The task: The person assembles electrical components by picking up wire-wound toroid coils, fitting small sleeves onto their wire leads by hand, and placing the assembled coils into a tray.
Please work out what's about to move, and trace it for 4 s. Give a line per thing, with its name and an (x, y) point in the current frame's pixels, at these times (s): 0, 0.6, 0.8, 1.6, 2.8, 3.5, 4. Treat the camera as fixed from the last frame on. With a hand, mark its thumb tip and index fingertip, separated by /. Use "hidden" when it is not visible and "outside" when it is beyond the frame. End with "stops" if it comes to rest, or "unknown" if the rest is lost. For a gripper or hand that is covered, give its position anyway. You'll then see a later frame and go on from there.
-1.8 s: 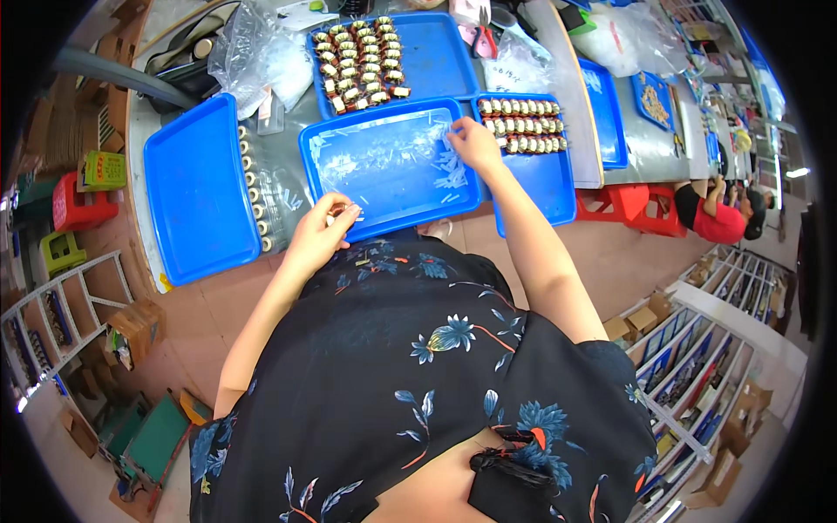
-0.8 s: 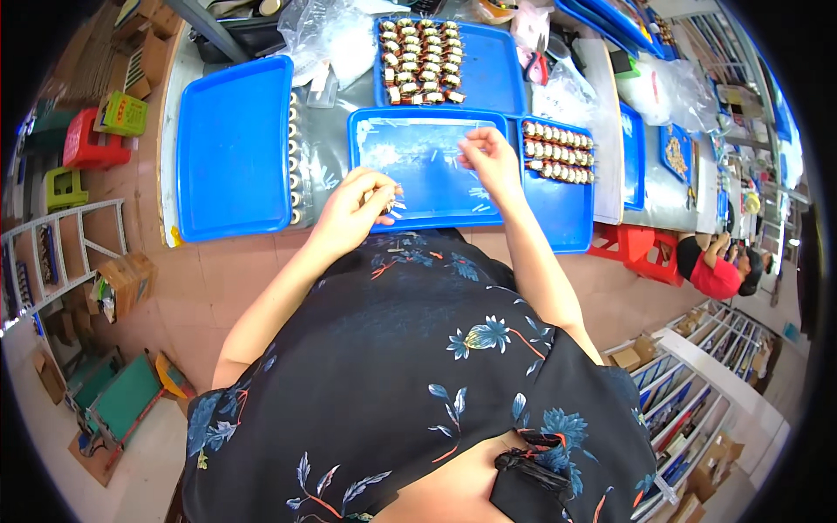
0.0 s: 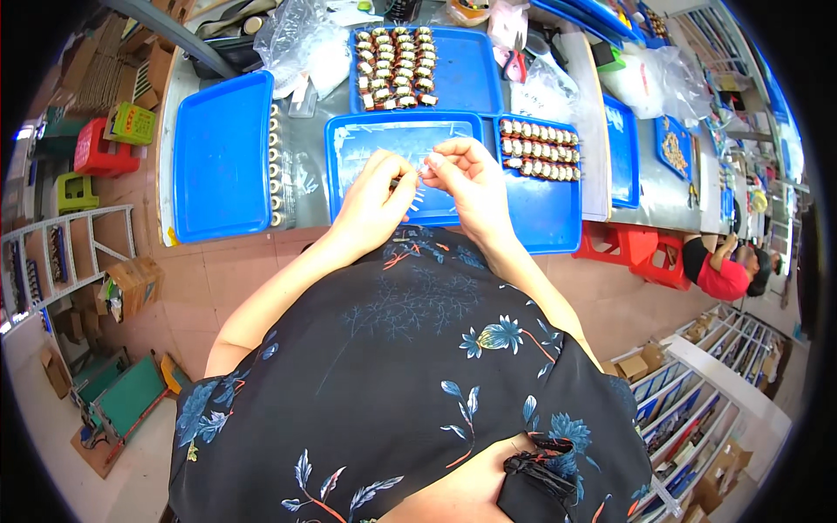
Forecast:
copper-wound toroid coil: (400, 187) (426, 192) (436, 194) (440, 213) (439, 190) (444, 188) (452, 184)
small clear sleeve: (424, 169) (444, 179) (457, 184) (459, 213) hidden hidden hidden
left hand: (413, 179)/(410, 183) (447, 190)/(436, 182) (455, 208)/(446, 174) (464, 224)/(446, 194) (441, 201)/(445, 171) (433, 213)/(437, 172) (445, 204)/(447, 172)
right hand: (433, 158)/(434, 150) (454, 173)/(458, 164) (466, 188)/(465, 176) (466, 221)/(466, 201) (467, 193)/(445, 175) (451, 210)/(450, 174) (456, 199)/(458, 170)

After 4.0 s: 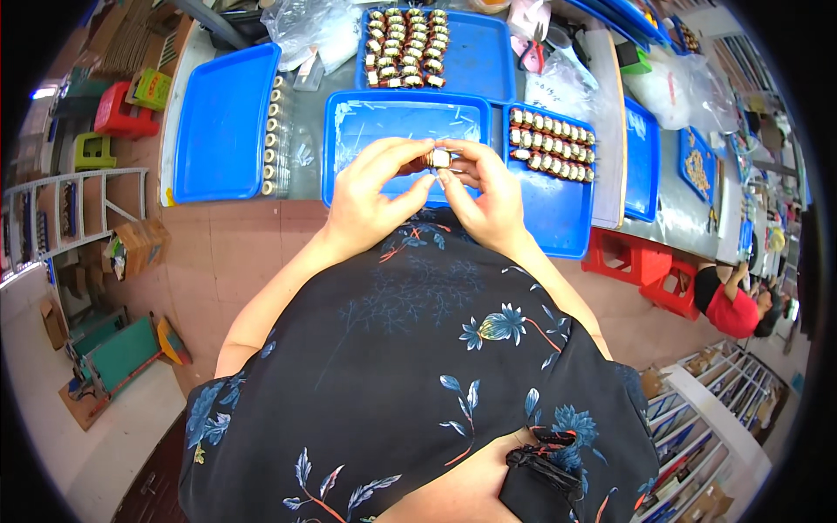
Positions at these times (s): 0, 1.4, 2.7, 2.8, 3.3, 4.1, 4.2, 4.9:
copper-wound toroid coil: (435, 158) (429, 171) (414, 190) (414, 193) (410, 180) (418, 192) (419, 185) (412, 177)
left hand: (427, 179)/(429, 144) (417, 160)/(417, 154) (442, 213)/(425, 172) (437, 219)/(421, 177) (442, 209)/(419, 171) (423, 205)/(426, 186) (419, 200)/(425, 183) (417, 203)/(412, 181)
right hand: (440, 176)/(444, 144) (417, 179)/(420, 174) (441, 200)/(427, 176) (442, 201)/(425, 180) (439, 194)/(430, 176) (446, 200)/(433, 190) (447, 193)/(435, 182) (442, 181)/(427, 169)

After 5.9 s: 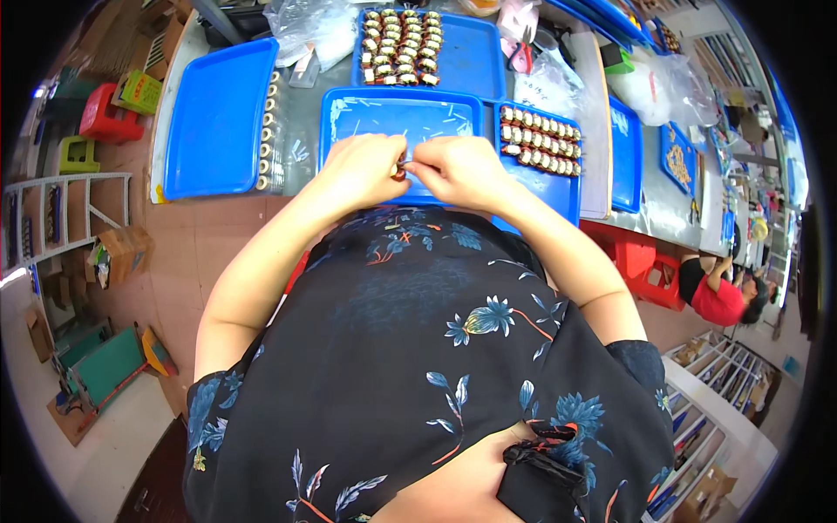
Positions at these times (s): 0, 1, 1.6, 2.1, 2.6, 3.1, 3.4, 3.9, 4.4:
copper-wound toroid coil: (399, 167) (308, 209) (339, 194) (387, 175) (394, 176) (391, 174) (390, 173) (391, 179) (390, 182)
small clear sleeve: hidden hidden hidden (403, 137) (404, 137) (405, 138) (403, 139) (402, 145) (401, 155)
left hand: (406, 178)/(390, 163) (324, 192)/(322, 189) (337, 170)/(351, 178) (382, 142)/(393, 159) (392, 141)/(400, 161) (394, 142)/(403, 157) (393, 146)/(401, 156) (393, 151)/(403, 160) (396, 159)/(404, 166)
right hand: (414, 168)/(426, 168) (453, 157)/(451, 154) (449, 141)/(453, 136) (405, 126)/(401, 117) unknown

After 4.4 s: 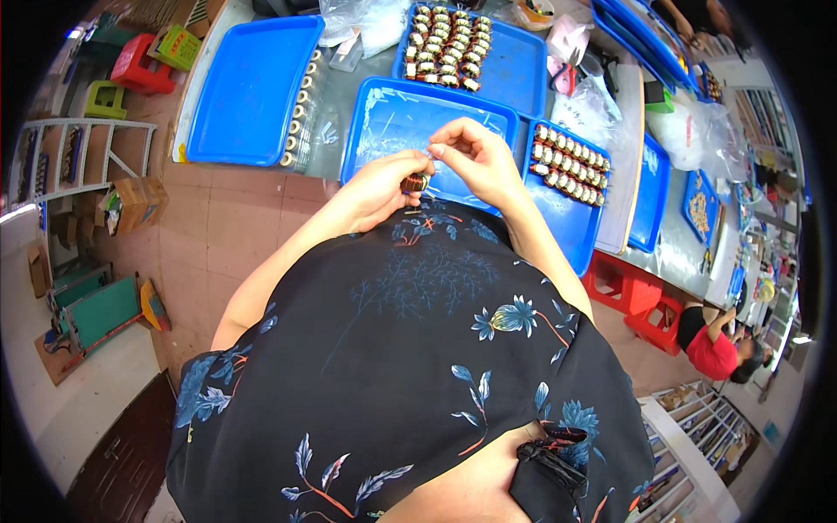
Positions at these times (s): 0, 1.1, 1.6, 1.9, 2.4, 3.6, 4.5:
copper-wound toroid coil: (415, 182) (411, 164) (404, 156) (405, 140) (435, 136) (429, 145) (438, 154)
left hand: (425, 160)/(431, 168) (421, 165)/(426, 106) (408, 151)/(401, 85) (421, 158)/(404, 82) (428, 162)/(432, 153) (423, 168)/(424, 157) (448, 173)/(433, 145)
right hand: (434, 150)/(435, 143) (421, 165)/(418, 148) (408, 157)/(403, 145) (429, 155)/(434, 124) (446, 158)/(443, 131) (439, 164)/(440, 134) (448, 164)/(462, 123)

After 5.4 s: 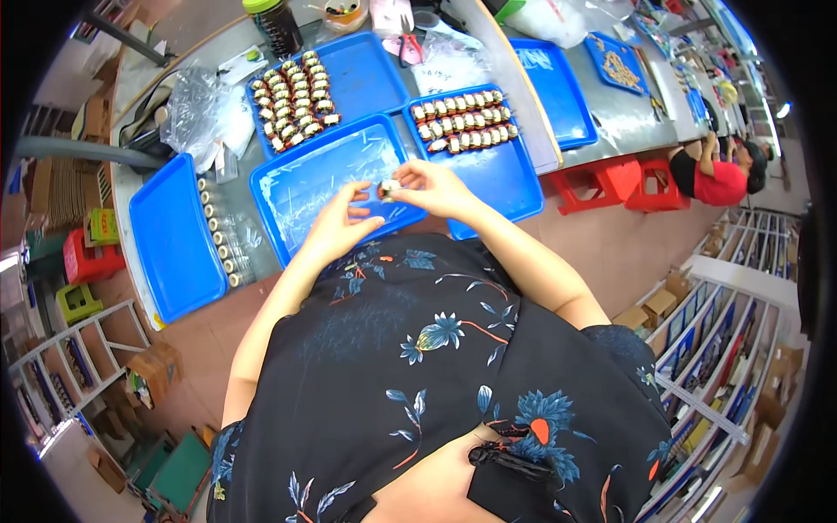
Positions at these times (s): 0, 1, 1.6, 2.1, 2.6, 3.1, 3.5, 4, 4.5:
copper-wound toroid coil: (388, 190) (451, 169) (442, 155) (435, 151) stops
copper-wound toroid coil: (331, 119) (331, 119) (331, 119) (331, 119) (334, 119) (347, 128) (323, 159) (306, 194) (318, 211)
left hand: (381, 222)/(368, 188) (442, 156)/(446, 149) (443, 146)/(444, 137) (368, 207)/(364, 202) (333, 132)/(334, 118) (336, 115)/(334, 117) (342, 180)/(307, 138) (316, 198)/(307, 170) (346, 215)/(316, 192)
right hand: (392, 196)/(396, 181) (440, 185)/(450, 173) (429, 170)/(446, 164) (454, 159)/(452, 161) (477, 188)/(473, 188) (390, 131)/(387, 118) (333, 156)/(331, 143) (332, 167)/(329, 170) (338, 193)/(345, 195)

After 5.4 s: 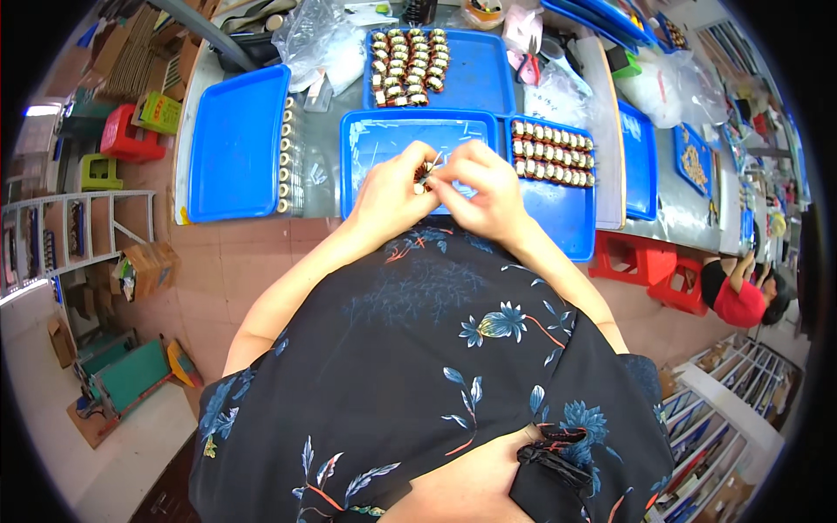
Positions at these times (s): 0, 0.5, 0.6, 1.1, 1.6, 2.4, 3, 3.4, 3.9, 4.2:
copper-wound toroid coil: (422, 178) (422, 170) (421, 161) (421, 159) (418, 159) (425, 175) (390, 198) (333, 217) (293, 228) (295, 223)
left hand: (438, 185)/(430, 162) (439, 177)/(432, 154) (435, 167)/(426, 146) (443, 166)/(425, 143) (442, 169)/(425, 145) (442, 181)/(430, 164) (411, 209)/(401, 192) (350, 221)/(349, 214) (307, 232)/(305, 219) (312, 226)/(307, 211)
right hand: (436, 183)/(441, 177) (438, 180)/(432, 164) (435, 181)/(428, 160) (459, 132)/(450, 114) (449, 167)/(442, 137) (441, 167)/(439, 153) (403, 202)/(397, 184) (392, 144)/(392, 140) (370, 141)/(373, 137) (375, 143)/(379, 138)

